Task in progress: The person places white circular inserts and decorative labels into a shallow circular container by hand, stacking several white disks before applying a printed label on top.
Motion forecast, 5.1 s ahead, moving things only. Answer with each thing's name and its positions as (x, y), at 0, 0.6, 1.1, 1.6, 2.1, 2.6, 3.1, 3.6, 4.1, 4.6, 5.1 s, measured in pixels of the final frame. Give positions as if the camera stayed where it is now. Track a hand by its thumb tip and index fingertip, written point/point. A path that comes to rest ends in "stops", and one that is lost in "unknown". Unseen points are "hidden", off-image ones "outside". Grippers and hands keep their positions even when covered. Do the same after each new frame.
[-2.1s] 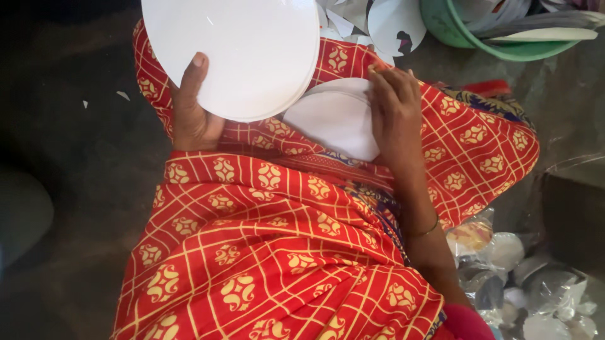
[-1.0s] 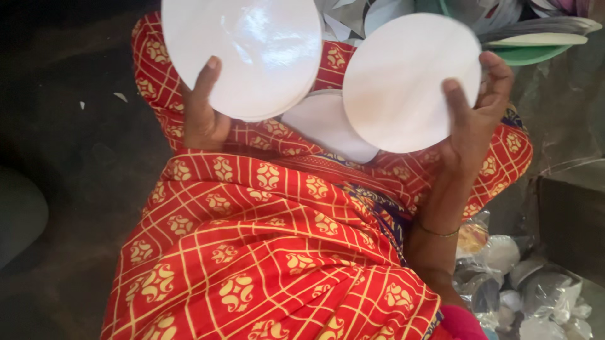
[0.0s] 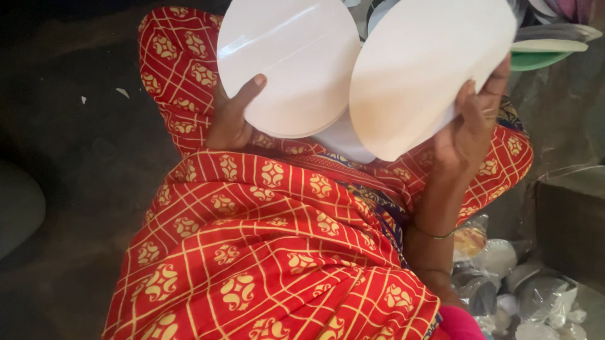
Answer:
stack of white paper discs: (288, 61) (286, 67) (332, 96) (263, 56) (253, 57) (249, 54) (238, 47) (282, 61) (313, 82) (304, 82) (321, 85)
white paper disc: (430, 71) (397, 73) (336, 90) (263, 54) (253, 55) (249, 52) (238, 46) (282, 59) hidden hidden hidden
white paper disc with cream back: (334, 123) (334, 123) (334, 123) (334, 123) (334, 123) (322, 130) (362, 110) (521, 68) (329, 74) (340, 67) (363, 77)
left hand: (261, 80)/(253, 57) (274, 82)/(267, 58) (294, 98)/(292, 87) (257, 80)/(247, 44) (222, 64)/(211, 35) (219, 59)/(209, 32) (210, 52)/(198, 26) (245, 69)/(244, 49) (261, 80)/(274, 67) (261, 77)/(278, 64) (272, 81)/(286, 65)
right hand: (459, 87)/(499, 54) (434, 83)/(464, 45) (372, 84)/(397, 52) (411, 86)/(415, 69) (355, 119)/(358, 96) (343, 130)/(350, 115) (409, 121)/(415, 107) (516, 127)/(521, 120) (337, 143)/(322, 120) (338, 136)/(369, 113) (441, 78)/(459, 55)

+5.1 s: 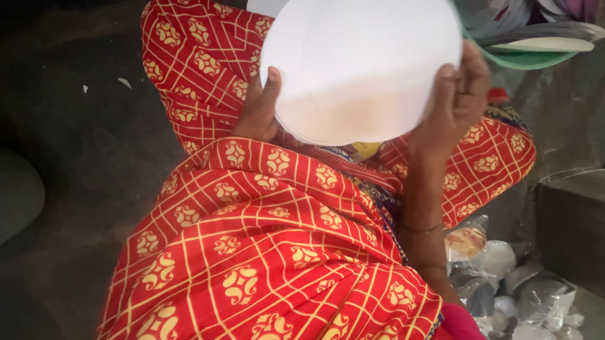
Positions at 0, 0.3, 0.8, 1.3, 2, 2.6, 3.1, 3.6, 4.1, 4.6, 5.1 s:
stack of white paper discs: (326, 76) (340, 78) (307, 56) (249, 43) (255, 45) (256, 43) (291, 54) (294, 50) (237, 44) (319, 76) (351, 90)
white paper disc with cream back: (371, 64) (342, 77) (307, 54) (249, 41) (254, 43) (255, 42) (291, 51) (294, 49) (237, 43) hidden hidden
round yellow printed label: (362, 150) (362, 150) (362, 150) (328, 110) (331, 115) (371, 107) (409, 82) (396, 128) (371, 144) (386, 83) (362, 94)
left hand: (277, 71)/(290, 56) (291, 81)/(296, 65) (271, 72)/(264, 48) (213, 47)/(206, 21) (219, 48)/(210, 22) (222, 49)/(214, 23) (257, 58)/(250, 42) (258, 60)/(251, 55) (200, 44)/(189, 14) (292, 76)/(295, 65) (300, 89)/(310, 81)
right hand: (448, 68)/(468, 44) (396, 75)/(409, 53) (423, 70)/(433, 44) (359, 112)/(369, 83) (347, 128)/(355, 108) (411, 122)/(420, 112) (450, 106)/(458, 97) (466, 137)/(488, 134) (400, 174)/(411, 169) (449, 81)/(471, 67) (413, 85)/(432, 60)

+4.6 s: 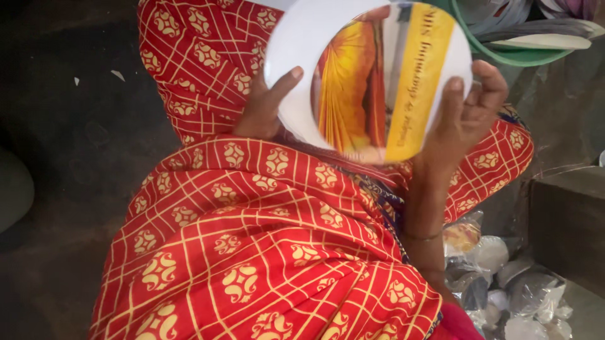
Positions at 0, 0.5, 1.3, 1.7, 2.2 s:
stack of white paper discs: (321, 72) (354, 87) (353, 87) (350, 81) (354, 82)
round yellow printed label: (391, 82) (365, 92) (359, 91) (358, 84) (360, 86)
left hand: (294, 71)/(297, 60) (301, 85)/(312, 76) (323, 98)/(327, 79) (312, 92)/(309, 71) (319, 94)/(322, 72)
right hand: (456, 83)/(479, 69) (418, 85)/(438, 60) (404, 85)/(438, 58) (411, 99)/(440, 51) (383, 101)/(423, 49)

